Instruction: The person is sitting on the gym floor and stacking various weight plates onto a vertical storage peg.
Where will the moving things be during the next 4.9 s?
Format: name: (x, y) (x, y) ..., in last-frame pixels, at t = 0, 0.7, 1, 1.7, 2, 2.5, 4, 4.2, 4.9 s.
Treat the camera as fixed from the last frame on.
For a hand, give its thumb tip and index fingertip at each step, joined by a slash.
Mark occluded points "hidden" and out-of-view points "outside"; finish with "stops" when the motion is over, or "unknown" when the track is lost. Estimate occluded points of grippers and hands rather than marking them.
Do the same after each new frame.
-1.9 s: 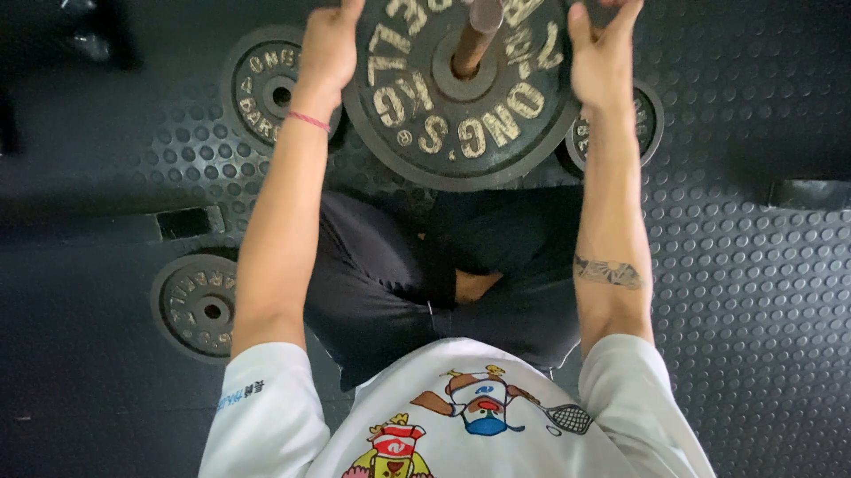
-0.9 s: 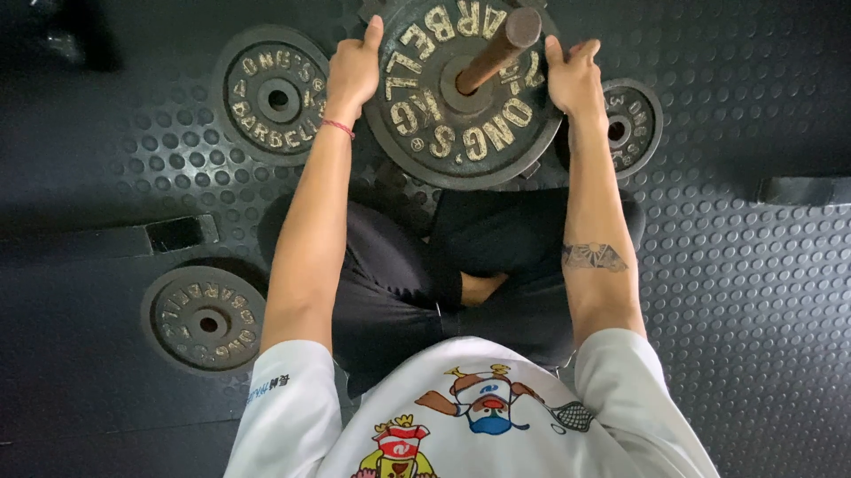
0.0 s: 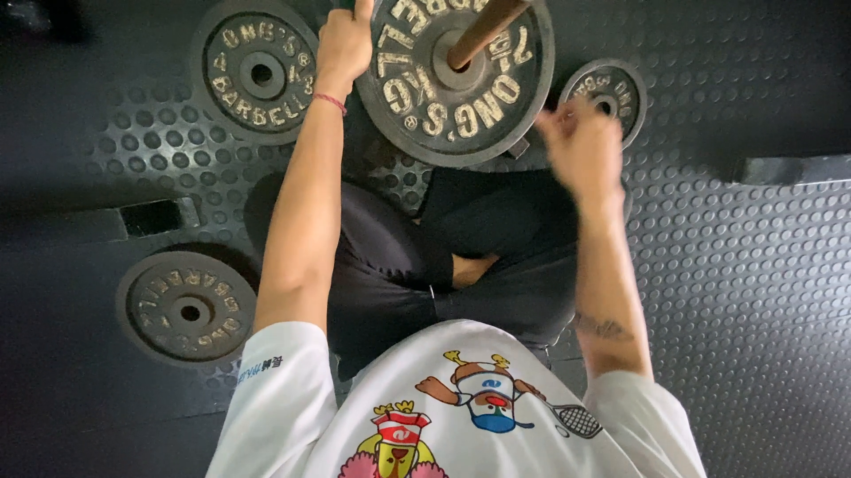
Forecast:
medium 5 kg weight plate: (189, 311) (189, 311) (189, 311) (189, 311) (181, 314) (189, 298) (276, 367) (287, 375) outside
left hand: outside/(354, 44) (382, 17)/(362, 61) (379, 17)/(350, 59) (255, 124)/(246, 136) (112, 281)/(107, 282) (124, 282)/(117, 282) (255, 387)/(221, 362) (282, 406)/(238, 380) outside/(222, 456)
right hand: (533, 114)/(553, 122) (439, 161)/(440, 146) (436, 162)/(442, 147) (439, 165)/(441, 147) (433, 158)/(438, 137) (433, 156)/(437, 137) (440, 162)/(445, 149) (440, 163)/(443, 152) (336, 342)/(332, 336)

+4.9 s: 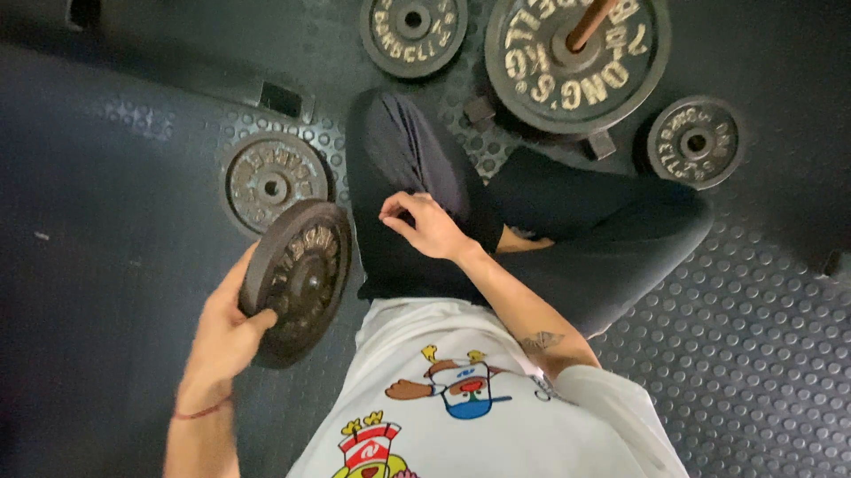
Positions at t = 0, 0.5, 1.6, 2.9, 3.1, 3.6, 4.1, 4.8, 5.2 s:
medium 5 kg weight plate: (299, 283) (368, 255) outside (580, 37) stops
left hand: (269, 311)/(263, 238) (309, 293)/(361, 215) outside (519, 12)/outside (520, 20)/outside (509, 23)/outside (265, 131)/(272, 117) (249, 148)/(236, 139) (251, 147)/(239, 143)
right hand: (384, 219)/(383, 213) (419, 249)/(427, 213) outside (682, 23)/(699, 40) (591, 67)/(604, 56) (542, 103)/(554, 85) (542, 104)/(550, 92) stops

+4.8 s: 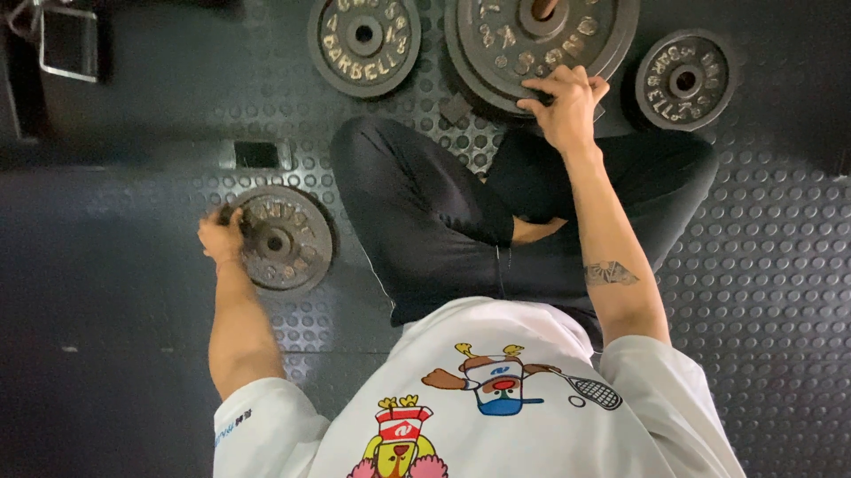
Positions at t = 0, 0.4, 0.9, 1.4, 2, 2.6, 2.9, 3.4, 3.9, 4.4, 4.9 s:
medium 5 kg weight plate: (275, 242) (276, 243) (282, 260) (312, 274) (330, 268) (328, 331) (337, 332) (450, 264) (591, 112) (586, 23) outside
left hand: (241, 211)/(224, 205) (242, 208)/(229, 207) (235, 234)/(216, 238) (282, 282)/(253, 280) (327, 307)/(319, 276) (303, 371)/(309, 333) (305, 389)/(323, 326) (396, 309)/(442, 256) (540, 83)/(544, 24) unknown
right hand: (517, 100)/(525, 82) (517, 96)/(526, 82) (524, 102)/(532, 88) (525, 98)/(530, 84) (541, 120)/(535, 112) (425, 247)/(419, 247) (407, 279)/(397, 262) (523, 252)/(504, 229) (699, 71)/(708, 63) unknown

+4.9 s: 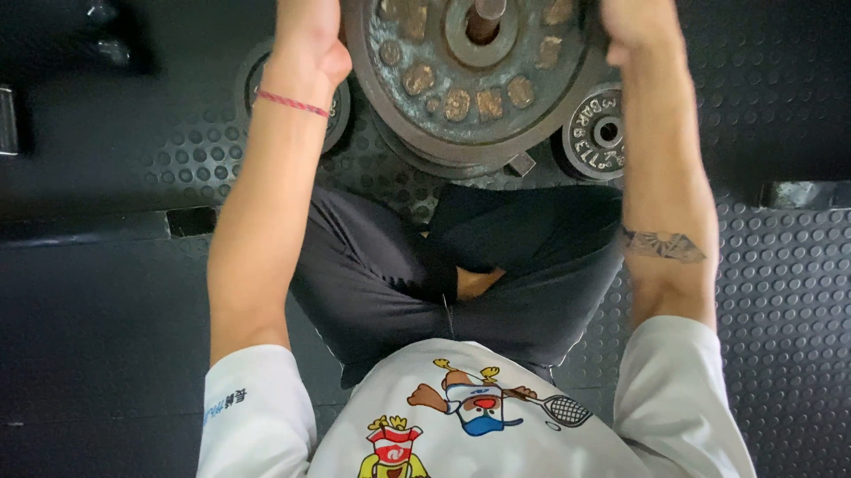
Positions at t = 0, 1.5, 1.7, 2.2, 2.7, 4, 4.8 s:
medium 5 kg weight plate: (480, 29) (469, 82) (468, 80) (469, 85) (469, 81) stops
small 4 kg weight plate: (295, 100) (295, 100) (295, 100) (295, 100) (295, 100) (300, 101) (307, 126)
left hand: outside (390, 27)/(392, 37) (390, 26)/(390, 36) (387, 36)/(387, 45) (386, 48)/(382, 61) (295, 55)/(289, 32) (310, 69)/(300, 64)
right hand: outside (524, 40)/(571, 34) (521, 53)/(560, 69) (458, 166)/(471, 137) (445, 169)/(450, 153) (441, 167)/(445, 152) (438, 162)/(447, 148)

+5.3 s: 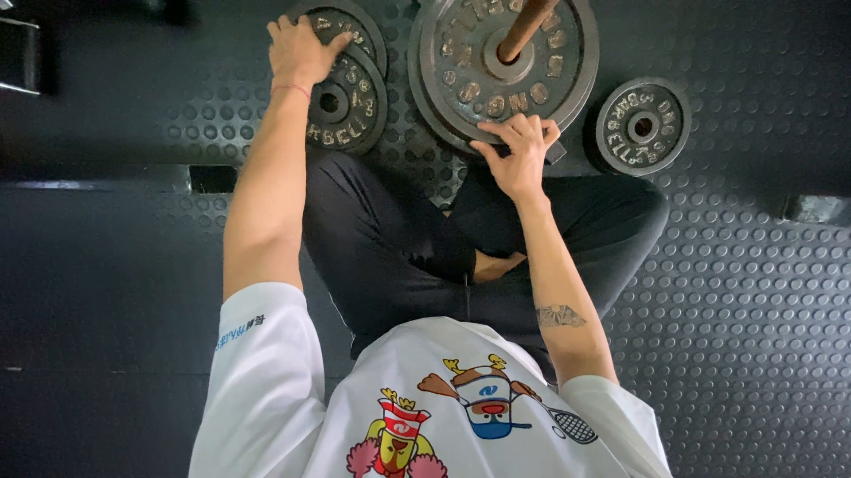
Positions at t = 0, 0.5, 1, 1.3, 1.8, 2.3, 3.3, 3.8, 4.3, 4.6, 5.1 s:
small 4 kg weight plate: (328, 100) (331, 119) (350, 143) (392, 168) (415, 188) (427, 169) (520, 95) (523, 72) (524, 79) (517, 86) outside
left hand: (348, 32)/(303, 17) (346, 87)/(312, 75) (395, 152)/(365, 128) (430, 190)/(417, 160) (417, 182)/(423, 166) (414, 160)/(400, 137) (498, 98)/(472, 69) (478, 50)/(472, 48) (463, 102)/(458, 94) (458, 104)/(449, 104) (462, 6)/(451, 21)
right hand: (472, 138)/(481, 125) (474, 141)/(484, 127) (488, 160)/(485, 145) (481, 188)/(487, 163) (423, 218)/(417, 184) (458, 190)/(463, 186) (587, 110)/(584, 91) (599, 55)/(594, 45) (597, 101)/(599, 84) (598, 103)/(601, 89) (677, 12)/outside

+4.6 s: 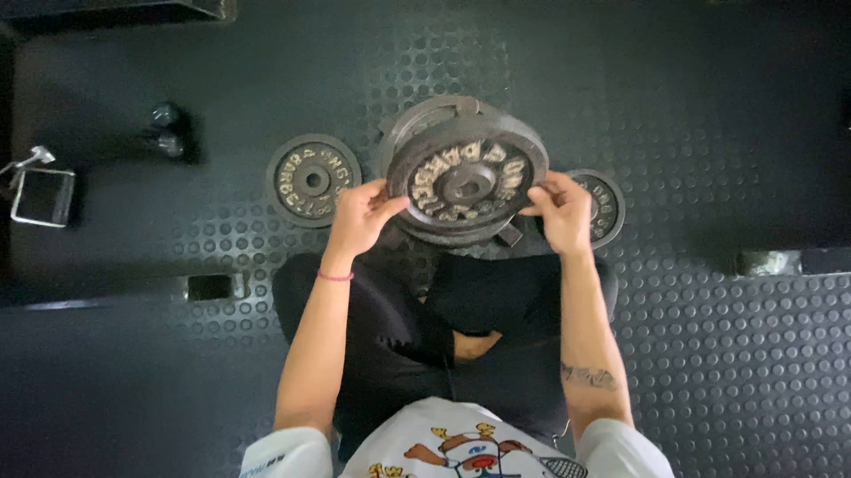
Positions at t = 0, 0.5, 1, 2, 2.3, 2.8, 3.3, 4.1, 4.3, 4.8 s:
small 4 kg weight plate: (468, 178) (473, 107) (473, 101) (462, 152) stops
small 4 kg weight plate: (314, 179) (314, 179) (314, 179) (314, 179) (314, 179) (314, 179) (314, 179) (315, 175) (318, 178) (312, 211)
left hand: (413, 195)/(407, 196) (400, 127)/(394, 137) (396, 117)/(376, 142) (408, 154)/(400, 170) (408, 154)/(405, 167) (404, 156)/(399, 177) (372, 157)/(376, 182) (317, 168)/(324, 120) (317, 169)/(325, 126) (312, 209)/(312, 159)
right hand: (532, 184)/(532, 174) (557, 117)/(550, 109) (556, 107)/(549, 106) (514, 150)/(512, 161) (513, 162)/(517, 188) (441, 213)/(449, 203) (446, 212)/(449, 213) (489, 229)/(491, 231) (477, 235)/(480, 237) (472, 264)/(475, 265)

